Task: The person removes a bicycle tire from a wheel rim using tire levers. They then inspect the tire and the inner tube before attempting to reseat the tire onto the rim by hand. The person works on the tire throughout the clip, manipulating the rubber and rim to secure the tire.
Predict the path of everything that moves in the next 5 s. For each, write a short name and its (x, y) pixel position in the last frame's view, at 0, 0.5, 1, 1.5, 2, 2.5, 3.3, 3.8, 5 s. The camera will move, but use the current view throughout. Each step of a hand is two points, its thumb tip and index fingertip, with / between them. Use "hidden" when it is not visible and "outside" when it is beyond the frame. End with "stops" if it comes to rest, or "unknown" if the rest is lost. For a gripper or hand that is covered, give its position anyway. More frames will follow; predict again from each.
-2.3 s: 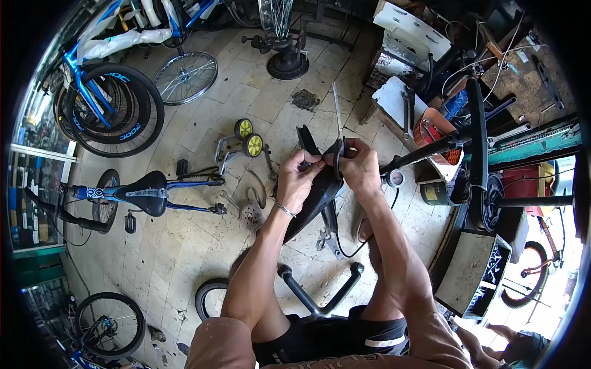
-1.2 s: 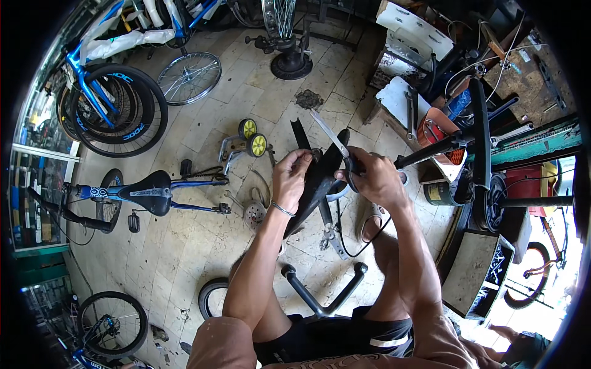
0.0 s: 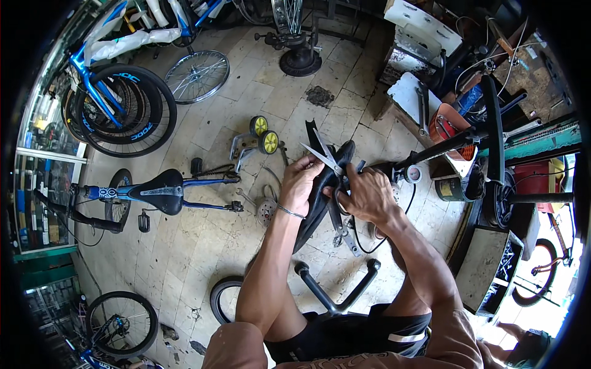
black-handled scissors: (336, 168) (349, 150) (373, 189) (367, 200) (362, 211) (357, 222) hidden hidden hidden
black inner tube: (320, 196) (320, 182) (327, 178) (321, 182) (323, 177) (325, 176) (351, 169) (349, 179) (344, 204)
small spoked wheel rim: (316, 171) (306, 171) (311, 169) (306, 174) (305, 175) (311, 176) (325, 167) (316, 189) (330, 212)
left hand: (321, 159)/(328, 157) (312, 150)/(317, 149) (317, 150)/(317, 146) (313, 152)/(314, 147) (315, 155)/(315, 152) (316, 155)/(317, 153) (333, 158)/(334, 158) (335, 155)/(335, 156) (334, 190)/(336, 190)
right hand: (328, 192)/(357, 180) (343, 173)/(361, 166) (368, 195)/(384, 180) (353, 198)/(364, 195) (358, 196)/(359, 196) (341, 164)/(336, 177) (349, 184)/(360, 177) (351, 198)/(352, 188) (345, 216)/(354, 216)

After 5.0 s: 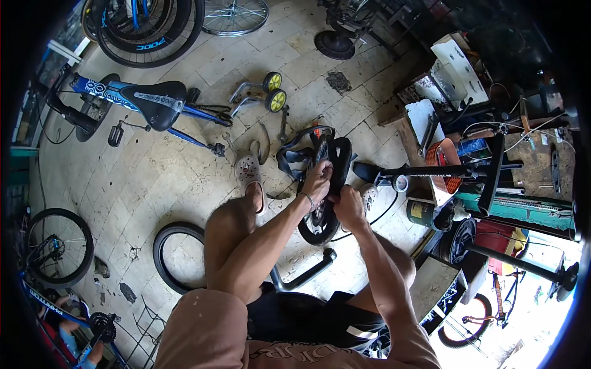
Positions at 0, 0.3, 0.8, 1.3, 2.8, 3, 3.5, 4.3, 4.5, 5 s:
left hand: (331, 167)/(332, 168) (340, 167)/(343, 167) (320, 154)/(321, 152) (316, 145)/(318, 150) (327, 177)/(322, 178) (322, 186)/(317, 188) (318, 187)/(316, 188) (337, 197)/(338, 184) (338, 199)/(339, 184) (339, 192)/(338, 178)
right hand: (333, 196)/(340, 199) (348, 194)/(352, 188) (341, 183)/(341, 184) (338, 180)/(341, 181) (341, 182)/(340, 180) (343, 184)/(341, 182) (342, 186)/(340, 184) (342, 189)/(343, 189) (343, 190)/(343, 188) (346, 186)/(346, 181)

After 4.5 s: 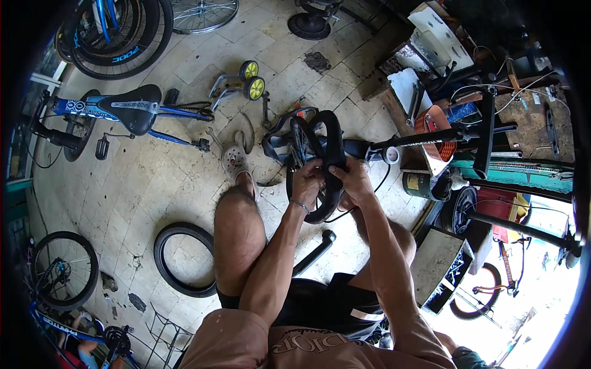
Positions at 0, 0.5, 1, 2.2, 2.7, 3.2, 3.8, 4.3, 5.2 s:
black inner tube: (328, 164) (329, 164) (335, 158) (332, 162) (333, 162) (332, 164) (313, 152) stops
small spoked wheel rim: (307, 166) (303, 166) (304, 164) (308, 165) (311, 166) (312, 163) (298, 152) stops
left hand: (325, 178)/(325, 162) (325, 170)/(323, 156) (333, 170)/(336, 164) (329, 167)/(333, 162) (329, 164)/(333, 164) (323, 149)/(328, 153) (312, 157)/(315, 160) (314, 160)/(315, 159) (319, 159)/(321, 157)
right hand: (329, 168)/(329, 165) (331, 163)/(331, 158) (337, 156)/(338, 150) (334, 166)/(341, 161) (335, 166)/(341, 160) (326, 146)/(337, 139) (317, 159)/(317, 157) (320, 163)/(325, 163) (324, 157)/(331, 158)

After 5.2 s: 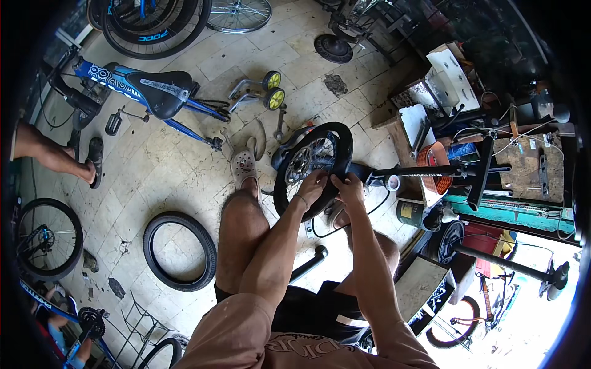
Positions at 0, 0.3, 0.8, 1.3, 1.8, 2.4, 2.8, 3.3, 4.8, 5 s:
black inner tube: (321, 171) (323, 172) (319, 212) (306, 208) (316, 197) (337, 195) (337, 201) (312, 223) (356, 220) (356, 220)
small spoked wheel rim: (310, 168) (312, 169) (313, 211) (299, 207) (308, 201) (320, 191) (323, 195) (301, 208) (345, 221) (345, 221)
small black treaded tire: (180, 251) (180, 251) (180, 251) (180, 251) (178, 249) (183, 240) (350, 173) (458, 142) (355, 146) (362, 149)
left hand: (326, 176)/(327, 174) (330, 167)/(332, 166) (326, 195)/(331, 191) (214, 251)/(190, 249) (218, 248)/(199, 250) (177, 246)/(171, 235) (268, 245)/(242, 169) (404, 155)/(389, 126) (342, 127)/(338, 127) (342, 108)/(341, 114)
right hand: (331, 175)/(336, 177) (337, 168)/(338, 169) (339, 189)/(329, 195) (320, 196)/(314, 201) (331, 192)/(324, 199) (338, 180)/(331, 185) (327, 173)/(319, 176) (300, 197)/(299, 197) (357, 159)/(334, 147) (378, 166)/(344, 138)

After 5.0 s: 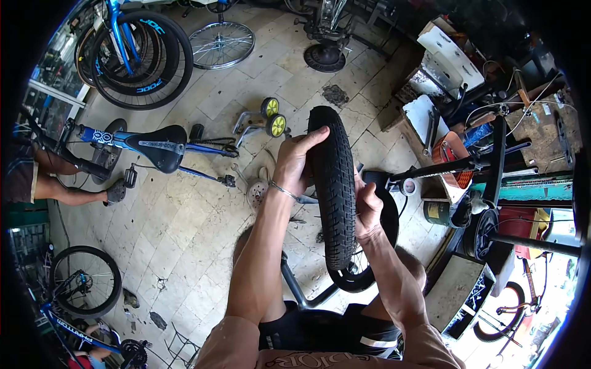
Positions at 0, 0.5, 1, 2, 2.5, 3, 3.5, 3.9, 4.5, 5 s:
small black treaded tire: (332, 187) (335, 184) (321, 171) (317, 184) (333, 186) (339, 189) (335, 189) (324, 184) (319, 186) (313, 181)
left hand: (325, 132)/(329, 136) (346, 157)/(352, 156) (316, 128)/(324, 137) (300, 126)/(320, 133) (316, 126)/(330, 136) (340, 134)/(351, 141) (354, 136)/(354, 144) (308, 118)/(329, 130) (303, 122)/(328, 135) (297, 119)/(315, 132)
right hand: (376, 186)/(339, 160) (379, 173)/(356, 155) (344, 208)/(324, 162) (335, 194)/(319, 166) (359, 193)/(332, 162) (369, 173)/(345, 160) (377, 179)/(356, 161) (358, 196)/(336, 168) (353, 194)/(334, 168) (341, 215)/(317, 180)

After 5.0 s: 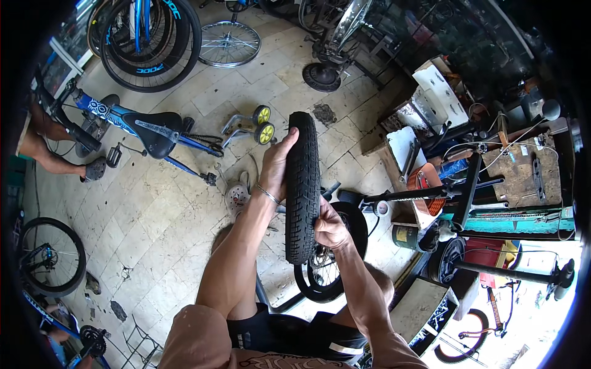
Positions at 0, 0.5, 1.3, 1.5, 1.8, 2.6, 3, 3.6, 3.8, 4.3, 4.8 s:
small black treaded tire: (303, 188) (308, 192) (302, 183) (312, 193) (289, 188) (299, 189) (309, 196) (302, 192) (314, 191) (353, 166) (387, 155)
left hand: (296, 131)/(308, 145) (301, 141)/(317, 149) (299, 135)/(308, 140) (319, 158)/(322, 155) (283, 125)/(300, 136) (291, 139)/(304, 146) (288, 130)/(309, 146) (287, 128)/(305, 141) (307, 147)/(320, 155) (310, 166)/(317, 175) (350, 267)/(337, 258)
right hand: (322, 223)/(303, 189) (338, 215)/(312, 186) (324, 209)/(309, 185) (338, 190)/(320, 172) (304, 228)/(291, 204) (320, 196)/(311, 183) (315, 209)/(304, 190) (312, 221)/(303, 190) (336, 188)/(324, 174) (355, 210)/(356, 177) (364, 205)/(375, 181)

